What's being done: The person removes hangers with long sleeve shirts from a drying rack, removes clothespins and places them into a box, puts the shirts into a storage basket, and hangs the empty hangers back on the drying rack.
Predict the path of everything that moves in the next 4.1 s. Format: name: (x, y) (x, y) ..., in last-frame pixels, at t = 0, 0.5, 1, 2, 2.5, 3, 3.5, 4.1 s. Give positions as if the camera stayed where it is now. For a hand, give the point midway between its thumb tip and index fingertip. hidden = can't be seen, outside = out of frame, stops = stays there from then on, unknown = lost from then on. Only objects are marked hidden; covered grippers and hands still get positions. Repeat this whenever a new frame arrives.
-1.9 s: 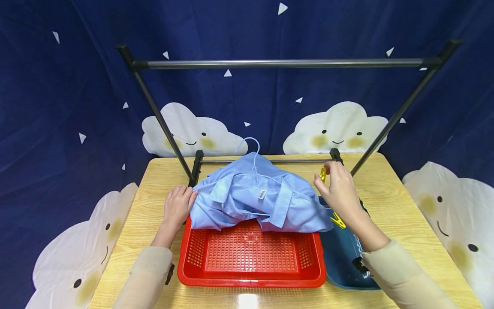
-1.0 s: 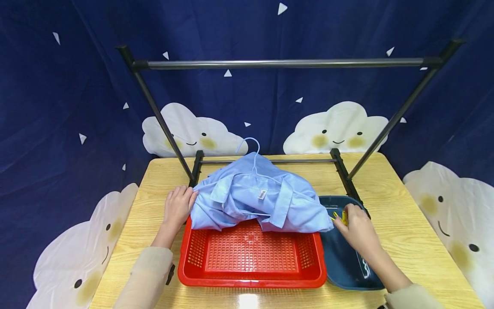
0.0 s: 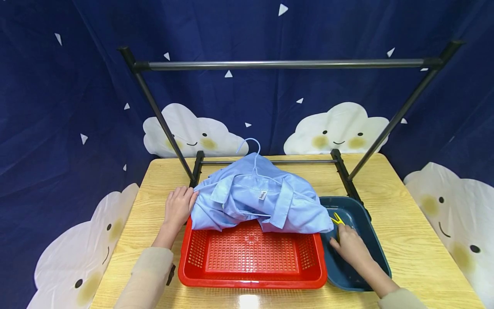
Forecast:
left hand: (196, 194) (196, 194) (196, 194) (196, 194) (196, 195) (196, 194) (197, 193) (214, 182)
right hand: (337, 235) (335, 236) (335, 236) (344, 211) (321, 188) (300, 191) stops

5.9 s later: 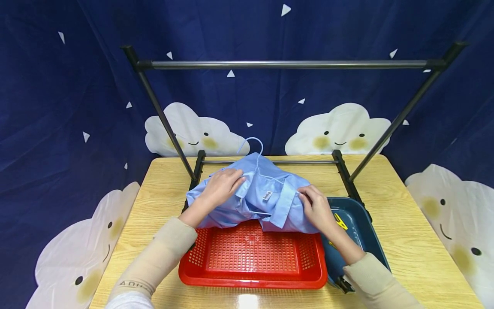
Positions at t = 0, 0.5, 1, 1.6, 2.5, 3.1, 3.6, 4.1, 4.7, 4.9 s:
light blue long sleeve shirt: (259, 197) (259, 198) (258, 198) (257, 198) (258, 195) (258, 193) (257, 192) (254, 190) (249, 194) (249, 195)
light blue wire hanger: (258, 178) (259, 178) (259, 178) (259, 178) (253, 173) (247, 172) (241, 169) (234, 162) stops
left hand: (243, 179) (243, 179) (243, 179) (243, 179) (236, 177) (234, 173) (230, 170) (223, 166) stops
right hand: (300, 194) (299, 190) (285, 185) (289, 189) (312, 186) (317, 179) (318, 180) (314, 185) (285, 189) (284, 197)

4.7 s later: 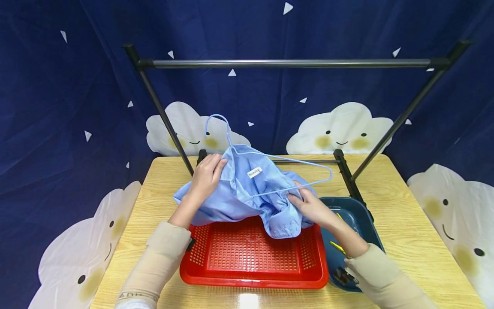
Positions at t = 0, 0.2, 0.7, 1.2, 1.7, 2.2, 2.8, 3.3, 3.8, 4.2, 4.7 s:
light blue wire hanger: (234, 158) (233, 158) (239, 161) (239, 160) (243, 163) (245, 165) (249, 167) (262, 164) (284, 156) (299, 151) (322, 147)
left hand: (225, 162) (225, 162) (231, 165) (230, 166) (233, 167) (235, 169) (238, 169) (227, 166) (216, 161) (208, 160) (202, 160)
right hand: (287, 189) (285, 197) (281, 212) (283, 211) (288, 179) (283, 167) (285, 167) (299, 162) (323, 156) (339, 154) (363, 152)

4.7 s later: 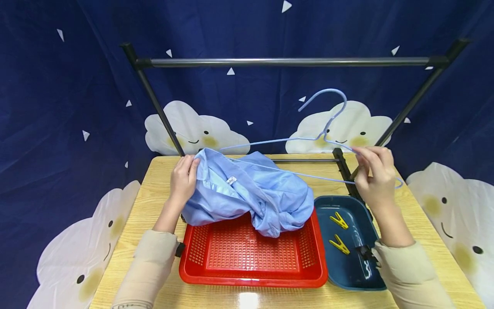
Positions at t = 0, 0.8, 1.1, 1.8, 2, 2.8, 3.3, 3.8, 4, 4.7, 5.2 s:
light blue long sleeve shirt: (248, 191) (255, 195) (257, 197) (256, 194) (255, 195) stops
light blue wire hanger: (321, 146) (337, 138) (337, 138) (336, 139) (335, 140) (332, 140) (332, 138) (342, 122) (346, 113) (359, 95) (363, 99)
left hand: (201, 160) (244, 177) (258, 188) (274, 214) (275, 220) (275, 224) (260, 204) (204, 153) (183, 143) (175, 141) (177, 141)
right hand: (362, 151) (376, 147) (376, 149) (373, 149) (373, 150) (371, 151) (373, 148) (385, 134) (389, 126) (395, 112) (394, 117)

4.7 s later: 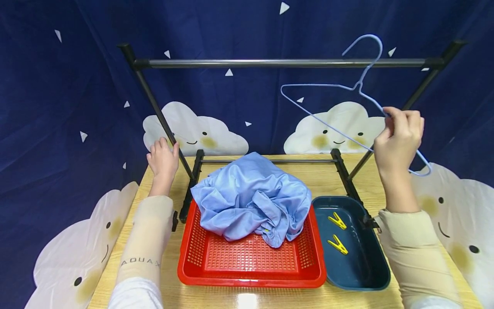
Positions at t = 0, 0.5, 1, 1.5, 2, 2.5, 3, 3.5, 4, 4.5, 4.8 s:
light blue wire hanger: (356, 95) (360, 100) (361, 106) stops
left hand: (174, 142) (175, 142) (176, 142) (176, 142) (176, 142) (176, 142) (189, 135) (226, 157) (236, 174) (239, 178) (240, 180)
right hand: (392, 112) (390, 117) (387, 125) (385, 127) (384, 129) (382, 129) (345, 133) (300, 160) (286, 179) (284, 182) (284, 184)

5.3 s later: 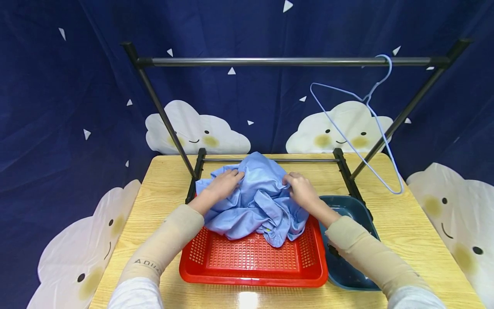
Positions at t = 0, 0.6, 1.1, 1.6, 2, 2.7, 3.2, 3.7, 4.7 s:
light blue long sleeve shirt: (255, 197) (256, 193) (256, 191) (257, 188) (256, 189) (255, 209) (254, 213) stops
left hand: (243, 181) (245, 177) (245, 172) (243, 169) (240, 175) (246, 208) (242, 218) stops
right hand: (290, 186) (289, 181) (289, 177) (293, 176) (294, 182) (286, 217) (283, 227) (278, 231) (282, 231)

